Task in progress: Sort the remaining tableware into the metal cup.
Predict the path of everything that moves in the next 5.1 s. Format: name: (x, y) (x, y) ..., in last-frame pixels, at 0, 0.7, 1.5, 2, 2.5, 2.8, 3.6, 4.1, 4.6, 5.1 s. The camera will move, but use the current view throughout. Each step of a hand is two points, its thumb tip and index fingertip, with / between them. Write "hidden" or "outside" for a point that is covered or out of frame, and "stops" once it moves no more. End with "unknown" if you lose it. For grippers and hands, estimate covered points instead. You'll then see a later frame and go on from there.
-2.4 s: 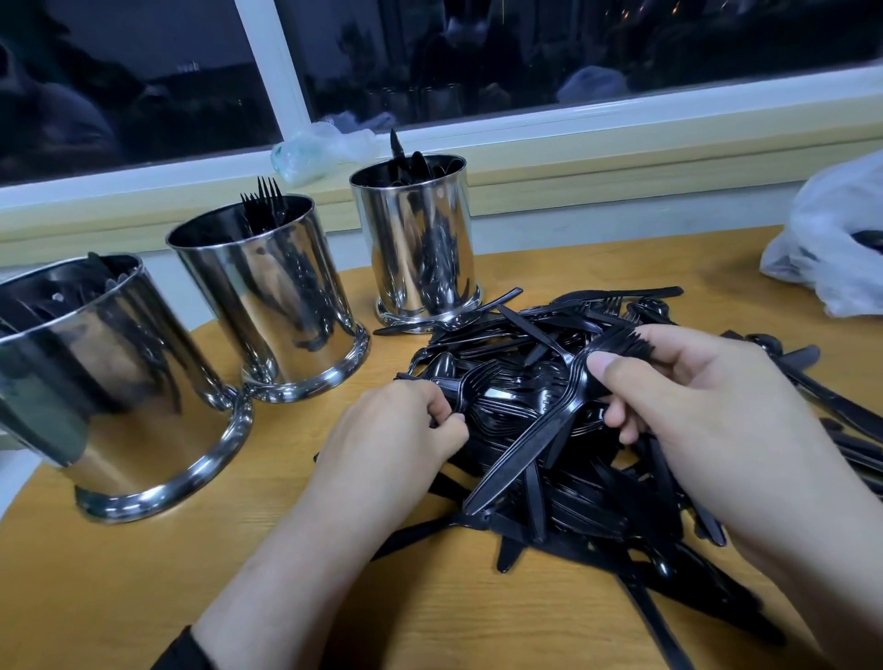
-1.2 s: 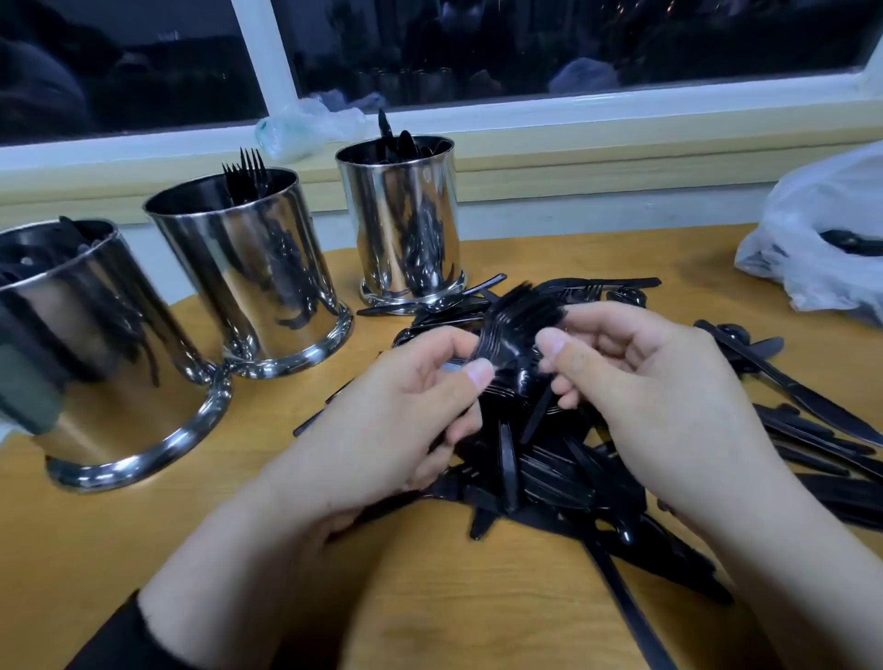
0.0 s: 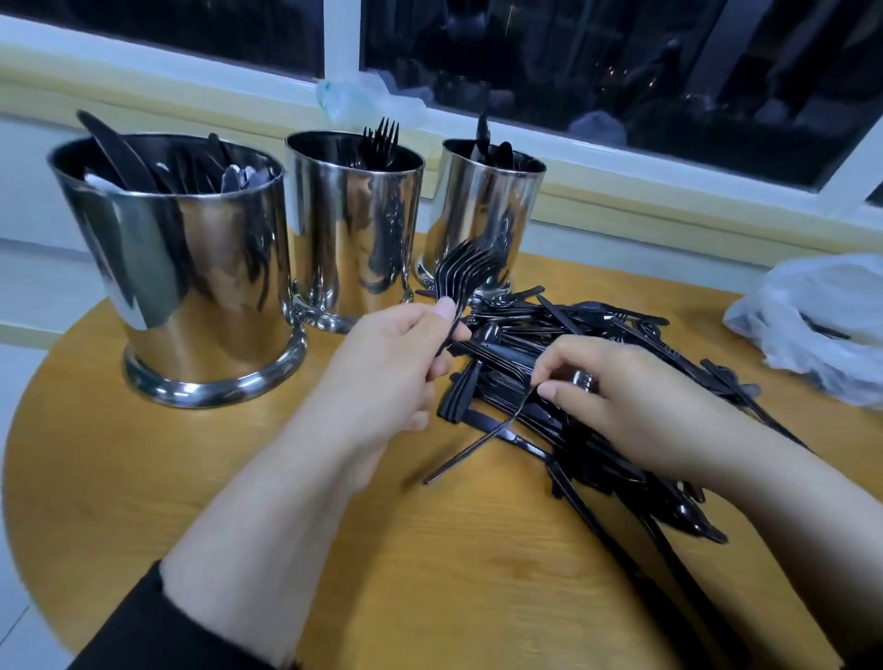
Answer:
bunch of black plastic forks: (453, 301) (464, 298) (450, 240) (425, 209) (373, 64) (325, 137) stops
black plastic fork: (494, 431) (475, 290) hidden hidden hidden hidden hidden hidden hidden hidden
black plastic knife: hidden hidden hidden hidden hidden hidden (650, 586) (657, 583) (645, 414) (520, 345)
left hand: (446, 296)/(469, 336) (459, 291)/(479, 342) (441, 281)/(458, 265) (392, 241)/(418, 252) (325, 244)/(360, 244) (340, 248)/(372, 251) (599, 471)/(598, 469) (614, 537)/(617, 523) (581, 417)/(581, 426) (494, 367)/(513, 375)
right hand: (537, 387)/(537, 395) (492, 270)/(503, 229) (475, 202)/(460, 199) (431, 167)/(414, 161) outside (382, 74)/(396, 57) (658, 432)/(646, 439) (704, 426)/(710, 472) (694, 428)/(688, 454) (560, 433)/(598, 452)

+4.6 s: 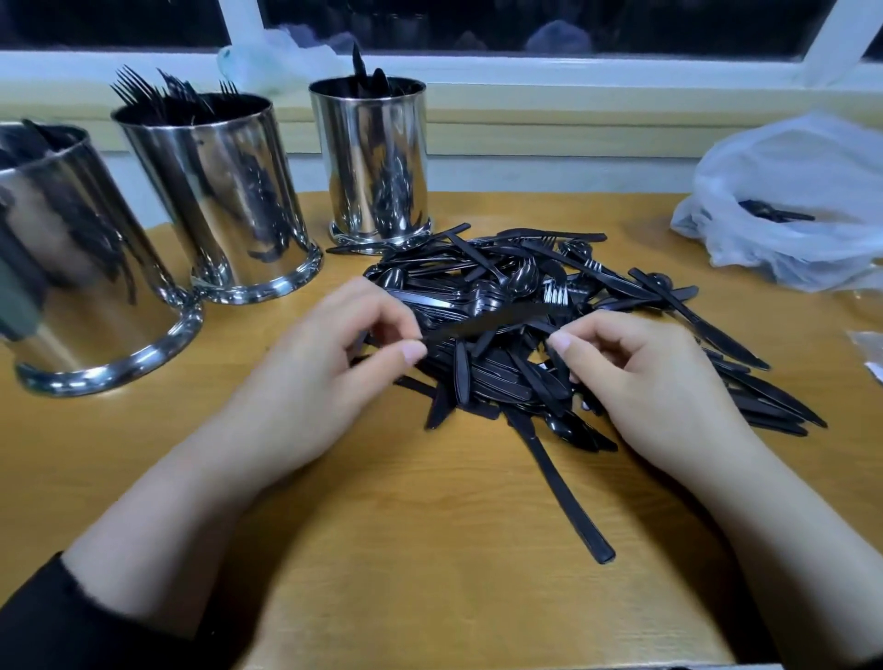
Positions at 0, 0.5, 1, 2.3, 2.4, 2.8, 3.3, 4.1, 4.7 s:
black plastic knife: (462, 327) (367, 281) (357, 279) (359, 269) (352, 272) (345, 278) (336, 275) (400, 294) (428, 299)
black plastic spoon: hidden hidden hidden (388, 299) (390, 280) (380, 287) (369, 276) (429, 304) (454, 301)
black plastic spoon: hidden hidden hidden (476, 250) (476, 250) (494, 250) (499, 241) (442, 344) (454, 309)
left hand: (421, 343)/(416, 351) (360, 309)/(383, 314) (353, 306)/(379, 311) (396, 284)/(421, 319) (390, 279)/(419, 310) (372, 296)/(397, 300) (359, 291)/(386, 302) (419, 327)/(443, 344) (445, 318)/(470, 341)
right hand: (557, 337)/(554, 365) (428, 364)/(476, 379) (492, 361)/(519, 388) (516, 272)/(514, 287) (529, 257)/(520, 247) (527, 288)/(517, 273) (558, 218)/(527, 213) (473, 314)/(461, 259) (465, 298)/(473, 295)

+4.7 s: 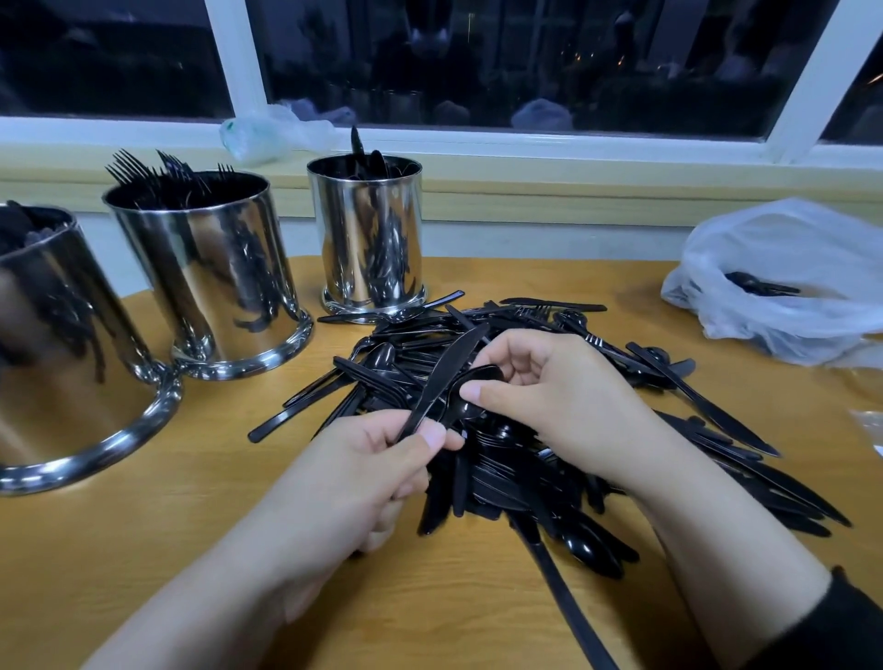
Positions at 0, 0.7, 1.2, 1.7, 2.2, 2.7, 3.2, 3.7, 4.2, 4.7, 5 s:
black plastic knife: (425, 401) (445, 372) (459, 383) (463, 385) (466, 382) (458, 371) (450, 361) (460, 379) (458, 373) (460, 373) (455, 367)
black plastic spoon: (450, 390) (478, 385) (489, 393) (492, 401) (495, 397) (483, 383) (473, 366) hidden hidden hidden hidden
black plastic spoon: (570, 529) (570, 529) (570, 529) (570, 529) (585, 436) (584, 367) (609, 360) (490, 392) hidden hidden hidden
left hand: (443, 417)/(469, 441) (447, 389)/(470, 402) (469, 404)/(472, 421) (462, 405)/(486, 420) (461, 402)/(494, 415) (451, 389)/(488, 403) (453, 382)/(491, 403) (466, 387)/(505, 409) (466, 383)/(499, 401) stops
right hand: (463, 389)/(471, 384) (603, 378)/(599, 380) (585, 413)/(590, 408) (576, 560)/(593, 511) (597, 459)/(613, 467) (643, 407)/(602, 352) (645, 279)/(650, 309) (592, 310)/(607, 351) (608, 428)/(597, 406) (616, 391)/(604, 392) (643, 290)/(636, 293)

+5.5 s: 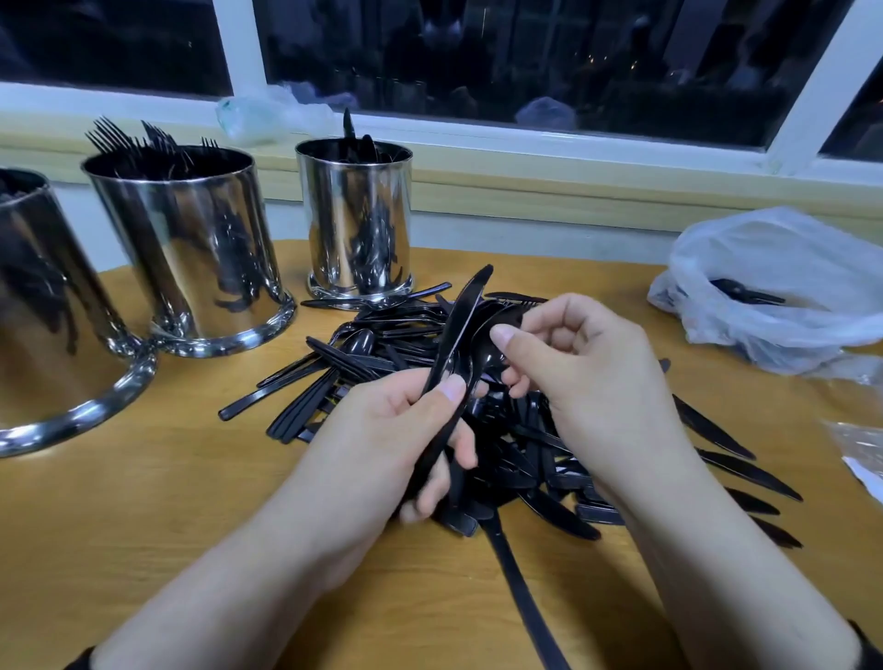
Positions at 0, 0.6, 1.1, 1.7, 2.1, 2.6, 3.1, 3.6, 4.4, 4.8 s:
black plastic knife: (443, 362) (435, 365) (435, 365) (432, 365) (423, 353) (430, 364) (440, 369) (437, 367) (426, 360) (395, 352)
black plastic spoon: (466, 387) (471, 375) (470, 376) (466, 373) (455, 361) hidden hidden hidden hidden hidden
black plastic spoon: hidden hidden hidden (608, 383) (496, 375) (466, 392) (478, 381) (472, 375) (458, 363) (414, 360)
black plastic knife: hidden hidden hidden hidden hidden hidden hidden (621, 345) (585, 303) (502, 317)
left hand: (459, 377)/(490, 423) (452, 374)/(437, 445) (450, 377)/(438, 451) (447, 377)/(437, 451) (436, 368)/(447, 431) (444, 377)/(441, 432) (453, 385)/(483, 404) (450, 376)/(484, 391) (439, 369)/(475, 380) (398, 347)/(435, 397)
right hand: (500, 327)/(516, 327) (593, 355)/(593, 369) (585, 431)/(573, 414) (591, 358)/(601, 378) (524, 339)/(531, 346) (506, 345)/(526, 355) (589, 398)/(564, 374) (573, 397)/(572, 389) (669, 262)/(668, 274) unknown

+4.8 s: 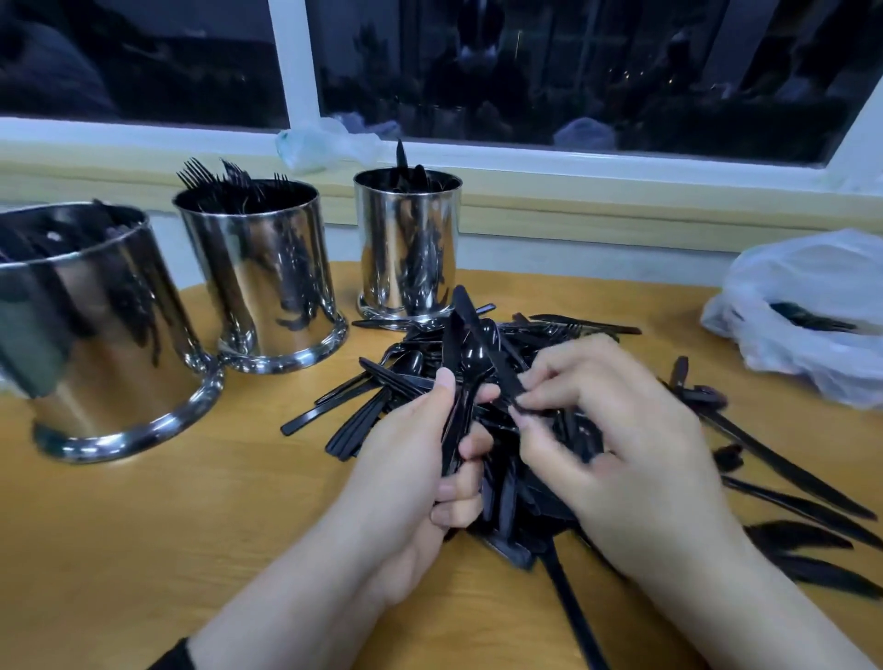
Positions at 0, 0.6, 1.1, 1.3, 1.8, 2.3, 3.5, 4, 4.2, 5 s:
black plastic knife: (451, 376) (449, 364) (385, 311) (324, 299) (245, 267) (250, 265) hidden hidden hidden hidden
black plastic spoon: (469, 384) (468, 377) (410, 340) (354, 324) (412, 88) hidden hidden hidden hidden hidden
black plastic knife: (557, 344) (424, 364) (350, 306) (288, 290) (241, 263) (246, 265) hidden hidden hidden hidden
left hand: (455, 371)/(490, 421) (463, 370)/(499, 410) (393, 329)/(422, 411) (331, 312)/(366, 385) (241, 273)/(294, 317) (241, 282)/(289, 296) (48, 302)/(84, 333) (401, 380)/(411, 424) (473, 394)/(484, 428) (482, 428)/(499, 416)

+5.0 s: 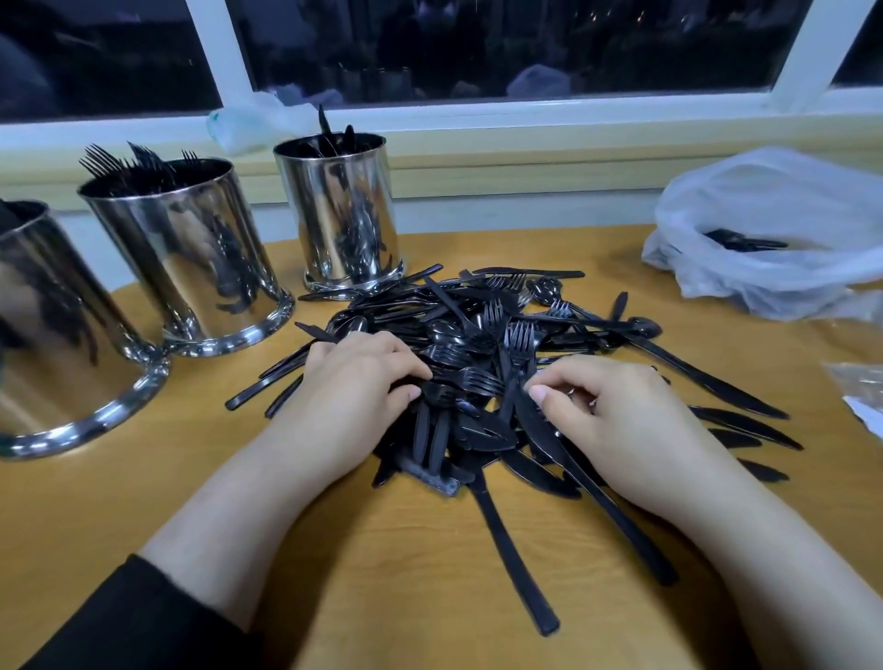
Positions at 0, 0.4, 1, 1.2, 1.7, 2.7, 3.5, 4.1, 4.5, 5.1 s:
black plastic fork: hidden hidden hidden (444, 375) (441, 330) (402, 321) (404, 329) (406, 328) (401, 323) (403, 311)
black plastic fork: hidden hidden hidden hidden hidden (512, 380) (512, 380) (516, 377) (520, 372) (421, 326)
left hand: (419, 380)/(437, 368) (418, 365)/(437, 358) (392, 322)/(406, 316) (386, 311)/(398, 292) (384, 316)/(403, 312) (403, 325)/(419, 359) (408, 330)/(414, 360) (410, 331)/(412, 363) (410, 326)/(427, 358) (407, 325)/(446, 332)
right hand: (538, 386)/(525, 401) (584, 342)/(568, 364) (468, 383)/(469, 360) (466, 378)/(474, 378) (475, 326)/(476, 356) (502, 351)/(525, 319) (504, 351)/(528, 366) (495, 348)/(520, 346) (521, 307)/(526, 338) (451, 275)/(454, 296)

